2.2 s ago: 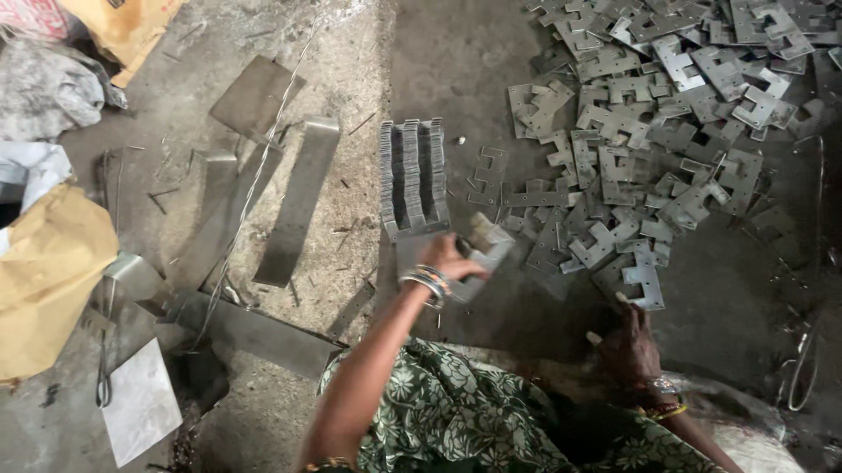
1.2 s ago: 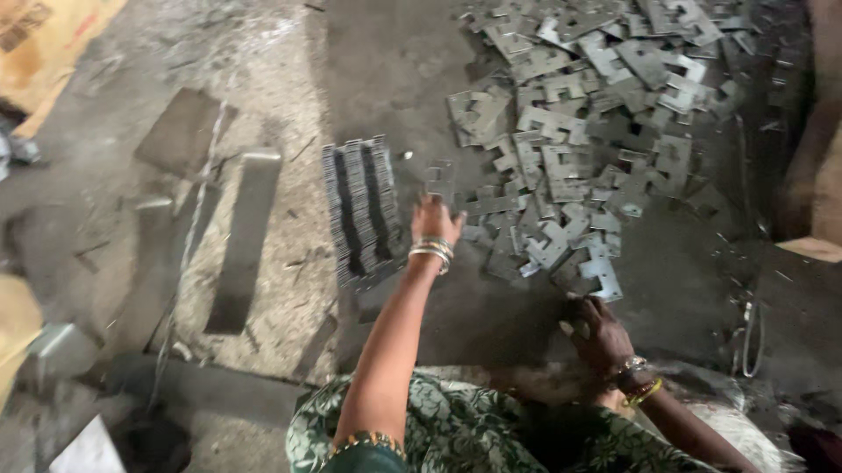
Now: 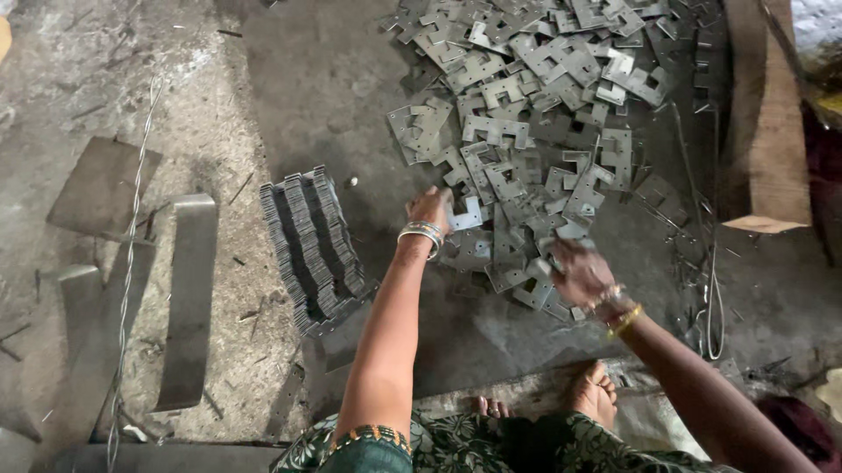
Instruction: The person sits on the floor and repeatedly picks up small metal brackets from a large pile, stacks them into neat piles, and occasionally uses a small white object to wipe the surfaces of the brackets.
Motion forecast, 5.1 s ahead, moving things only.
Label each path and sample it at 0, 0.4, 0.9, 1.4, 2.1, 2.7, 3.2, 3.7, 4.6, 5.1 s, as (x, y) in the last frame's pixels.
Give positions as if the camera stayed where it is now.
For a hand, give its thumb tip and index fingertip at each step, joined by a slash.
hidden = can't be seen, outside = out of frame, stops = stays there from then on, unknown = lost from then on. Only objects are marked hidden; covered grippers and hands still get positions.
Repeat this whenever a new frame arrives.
loose bunch of notched metal brackets: (460, 214) (459, 218) (452, 280) (470, 314) (471, 313) (472, 320) (474, 327) (473, 327) (465, 321) (471, 324)
left hand: (447, 225)/(449, 200) (438, 220)/(443, 205) (457, 291)/(448, 267) (462, 312)/(476, 287) (455, 296)/(472, 290) (452, 302)/(476, 299) (435, 302)/(466, 295) (451, 299)/(483, 302) (452, 293)/(458, 285) (441, 293)/(447, 281)
right hand: (540, 263)/(537, 241) (496, 205)/(502, 177) (511, 253)/(509, 238) (534, 255)/(545, 243) (548, 263)/(552, 240) (513, 273)/(525, 244) (533, 276)/(568, 243) (538, 277)/(570, 241) (515, 297)/(529, 262) (518, 305)/(518, 268)

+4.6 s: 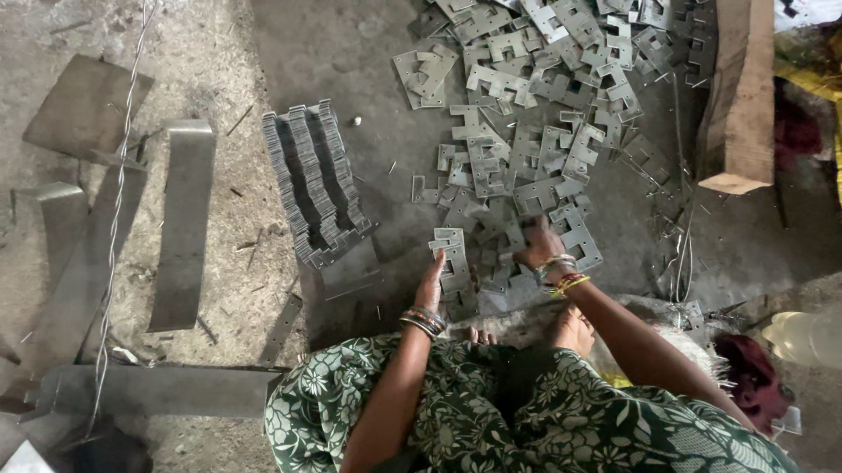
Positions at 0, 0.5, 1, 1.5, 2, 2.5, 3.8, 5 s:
loose bunch of notched metal brackets: (454, 272) (460, 275) (454, 275) (462, 280) (467, 279) (463, 280) (467, 284) (459, 287)
left hand: (441, 248)/(446, 244) (430, 248)/(435, 240) (429, 247)/(445, 245) (442, 249)/(470, 252) (448, 253)/(453, 243) (445, 253)/(446, 241) (439, 270)/(446, 247) (434, 261)/(449, 259)
right hand: (503, 251)/(517, 218) (506, 257)/(507, 222) (502, 241)/(538, 215) (559, 236)/(580, 199) (544, 228)/(566, 213) (522, 266)/(528, 231) (543, 240)/(533, 207) (535, 254)/(531, 218)

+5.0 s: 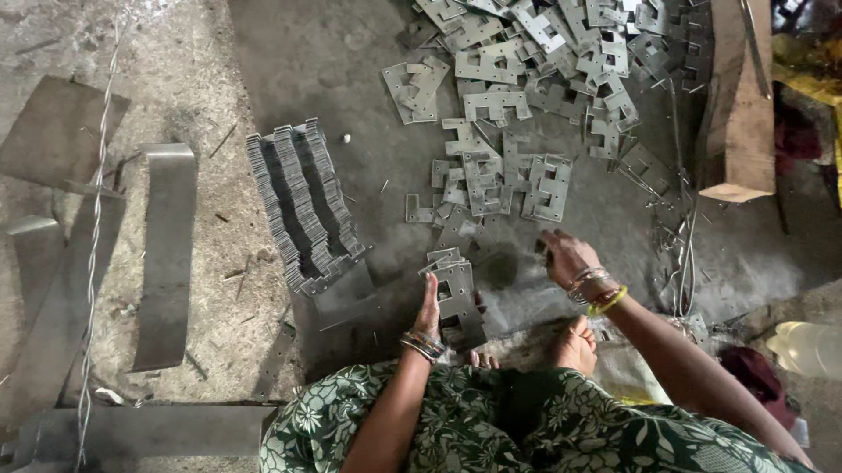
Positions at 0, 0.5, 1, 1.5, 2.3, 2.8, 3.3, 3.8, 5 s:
loose bunch of notched metal brackets: (457, 300) (453, 320) (451, 301) (441, 303) (456, 296) (456, 296) (455, 307) (459, 304) (442, 295)
left hand: (431, 274)/(445, 270) (452, 299)/(461, 297) (426, 288)/(453, 292) (411, 283)/(428, 276) (437, 277)/(454, 274) (427, 267)/(433, 263) (433, 287)/(458, 281) (428, 277)/(444, 275) (412, 284)/(446, 279)
right hand: (534, 266)/(529, 229) (537, 179)/(580, 158) (511, 205)/(524, 178) (521, 208)/(527, 178) (535, 245)/(537, 221) (565, 257)/(576, 235) (514, 213)/(478, 184) (505, 234)/(486, 204) (506, 213)/(502, 176)

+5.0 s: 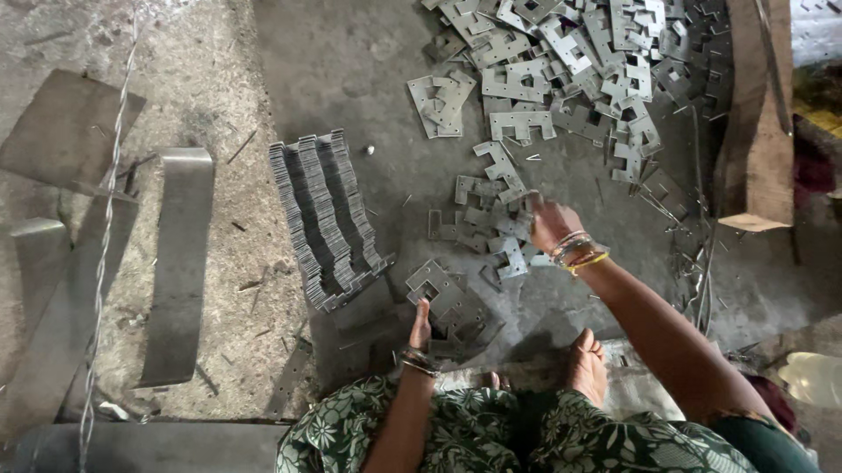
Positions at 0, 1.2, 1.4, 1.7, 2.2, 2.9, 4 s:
loose bunch of notched metal brackets: (450, 307) (460, 304) (462, 308) (462, 304) (458, 302) (466, 304) (525, 306)
left hand: (420, 295)/(454, 291) (437, 288)/(455, 287) (442, 292)/(459, 286) (440, 293)/(459, 287) (433, 288)/(458, 286) (436, 286)/(461, 281) (510, 331)/(509, 292)
right hand: (522, 230)/(520, 192) (539, 257)/(527, 231) (508, 267)/(499, 235) (491, 251)/(518, 208) (499, 234)/(515, 190) (506, 286)/(482, 271) (514, 316)/(522, 271)

